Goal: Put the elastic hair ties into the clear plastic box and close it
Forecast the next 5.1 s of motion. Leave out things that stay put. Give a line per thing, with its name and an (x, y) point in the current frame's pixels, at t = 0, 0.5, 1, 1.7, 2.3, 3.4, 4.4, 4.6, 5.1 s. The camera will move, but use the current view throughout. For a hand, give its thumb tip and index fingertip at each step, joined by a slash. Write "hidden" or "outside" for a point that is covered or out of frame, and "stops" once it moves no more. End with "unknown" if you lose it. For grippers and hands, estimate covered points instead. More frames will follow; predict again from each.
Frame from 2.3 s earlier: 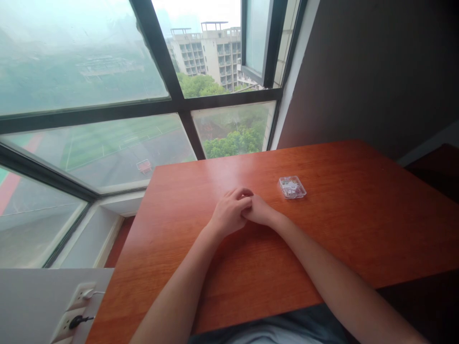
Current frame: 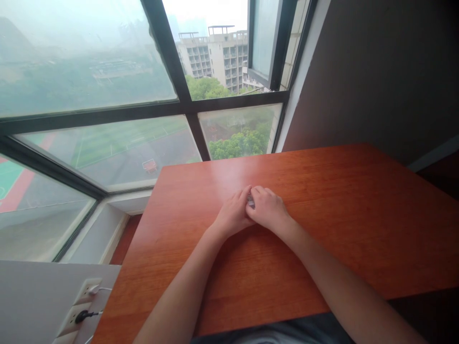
clear plastic box base: (251, 203) (251, 200) (252, 199) (249, 201) (248, 200) (245, 194) (204, 191) (206, 193) (202, 188)
clear plastic lid: (252, 199) (253, 196) (253, 195) (251, 197) (250, 196) (263, 194) (259, 195) stops
bunch of colorful elastic hair ties: hidden hidden hidden (249, 201) (248, 199) (245, 193) (206, 193) (208, 195) (208, 198)
left hand: (256, 219)/(254, 187) (255, 215)/(254, 187) (253, 215)/(255, 190) (248, 212)/(251, 189) (250, 211)/(253, 193) (249, 206)/(241, 181) (209, 200)/(207, 177) (210, 203)/(210, 180) (207, 199)/(204, 176)
right hand: (247, 202)/(250, 197) (248, 199)/(251, 195) (248, 198)/(252, 196) (243, 209)/(243, 188) (243, 203)/(242, 188) (258, 182)/(252, 179) (254, 185)/(248, 182) stops

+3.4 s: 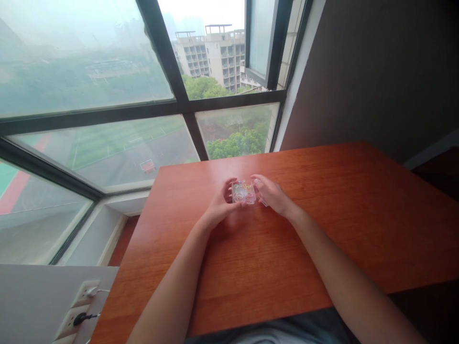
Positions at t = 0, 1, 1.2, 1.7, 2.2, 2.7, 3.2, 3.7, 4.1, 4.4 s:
clear plastic box base: (243, 193) (202, 191) (204, 192) (200, 188) (220, 188) (234, 192) (230, 190) (227, 187) stops
clear plastic lid: (260, 193) (256, 194) (256, 194) (256, 194) (257, 190) (255, 190) (250, 190) (243, 190) stops
bunch of colorful elastic hair ties: (242, 192) (203, 193) (205, 194) stops
left hand: (246, 205)/(238, 180) (207, 200)/(204, 177) (208, 203)/(208, 180) (205, 199)/(202, 176) (229, 193)/(218, 174) (240, 205)/(232, 180) (228, 198)/(221, 187) (221, 191)/(221, 188) (248, 212)/(250, 206) (247, 215)/(247, 216)
right hand: (256, 181)/(250, 178) (252, 184)/(246, 181) (251, 184)/(246, 182) (250, 186)/(246, 182) (251, 184)/(250, 175) (249, 195)/(253, 177) (251, 198)/(249, 182) (244, 199)/(245, 180) (250, 199)/(241, 183) (250, 194)/(251, 202)

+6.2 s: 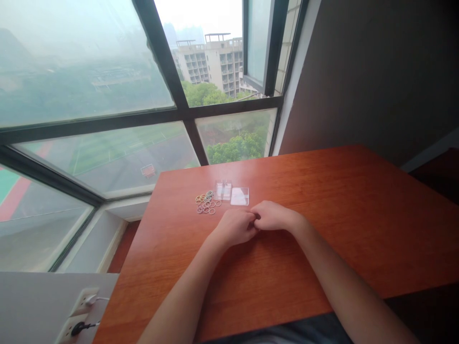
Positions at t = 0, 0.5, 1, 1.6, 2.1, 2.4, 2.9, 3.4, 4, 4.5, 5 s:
clear plastic box base: (223, 192) (223, 192) (223, 192) (223, 192) (235, 195) (245, 197) (249, 198) (243, 199) stops
clear plastic lid: (240, 196) (240, 196) (240, 196) (240, 196) (251, 199) (264, 198) (267, 196) (261, 197) stops
bunch of colorful elastic hair ties: (207, 203) (207, 203) (207, 203) (209, 203) (220, 200) (231, 207) (229, 221) (229, 219) (241, 225) stops
left hand: (254, 228)/(251, 229) (254, 228)/(252, 229) (253, 226)/(251, 228) (206, 189)/(206, 188) (226, 196)/(223, 197) (239, 206)/(235, 206) (230, 202)/(229, 202) (225, 210)/(221, 213) (221, 205)/(222, 205) (218, 227)/(224, 221) (230, 221)/(233, 223)
right hand: (257, 224)/(251, 225) (258, 224)/(252, 226) (257, 222)/(252, 225) (259, 194)/(258, 194) (256, 195)/(259, 193) (270, 196)/(268, 192) (275, 194)/(271, 188) (271, 194)/(266, 189) stops

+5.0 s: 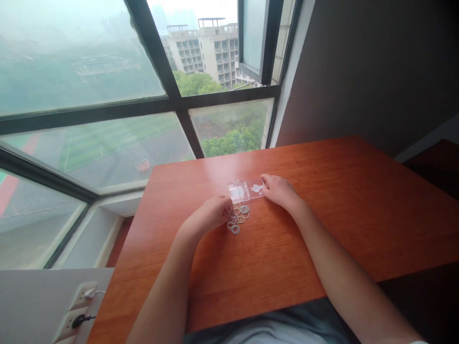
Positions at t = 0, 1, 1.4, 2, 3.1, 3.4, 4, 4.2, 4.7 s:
left hand: (225, 214)/(229, 216) (239, 223)/(240, 222) (230, 212)/(231, 214) (230, 220)/(231, 223) (226, 219)/(226, 224) (227, 218)/(226, 224) (231, 193)/(231, 194) stops
right hand: (264, 187)/(262, 183) (256, 214)/(252, 217) (264, 210)/(260, 213) (268, 209)/(265, 211) (258, 204)/(257, 208) (248, 206)/(249, 210) (246, 207)/(245, 210) (249, 199)/(248, 200) (249, 201)/(245, 203)

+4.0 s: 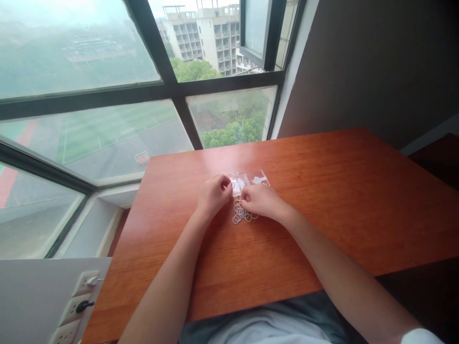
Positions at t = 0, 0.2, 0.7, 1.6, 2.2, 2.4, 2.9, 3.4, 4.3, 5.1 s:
left hand: (230, 186)/(230, 187) (230, 186)/(229, 187) (227, 186)/(226, 187) (224, 187)/(226, 187) (224, 205)/(227, 208) (227, 209)/(228, 214) unknown
right hand: (245, 200)/(245, 202) (249, 192)/(247, 193) (249, 193)/(244, 195) (258, 195)/(255, 200) (244, 204)/(244, 205) (244, 204)/(244, 206) (244, 206)/(242, 207) (245, 206)/(245, 208) (246, 189)/(245, 190) (242, 178)/(241, 178)

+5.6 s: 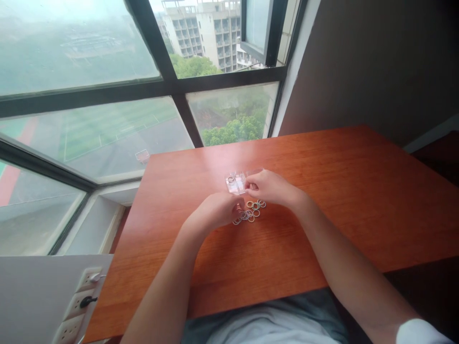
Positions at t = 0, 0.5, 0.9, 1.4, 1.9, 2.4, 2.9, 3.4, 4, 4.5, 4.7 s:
left hand: (236, 213)/(239, 214) (234, 196)/(236, 200) (227, 178)/(227, 176) (222, 182)/(224, 180) (219, 183)/(221, 182) (220, 185)/(223, 184) (223, 185)/(224, 185) (232, 197)/(235, 200) (235, 206)/(238, 210) (257, 214)/(257, 216) (258, 213)/(258, 215)
right hand: (251, 189)/(248, 192) (253, 193)/(249, 196) (244, 214)/(245, 217) (237, 221)/(236, 220) (243, 220)/(243, 222) (236, 217)/(238, 219) (235, 177)/(235, 176) (254, 179)/(252, 180) (265, 201)/(262, 203) stops

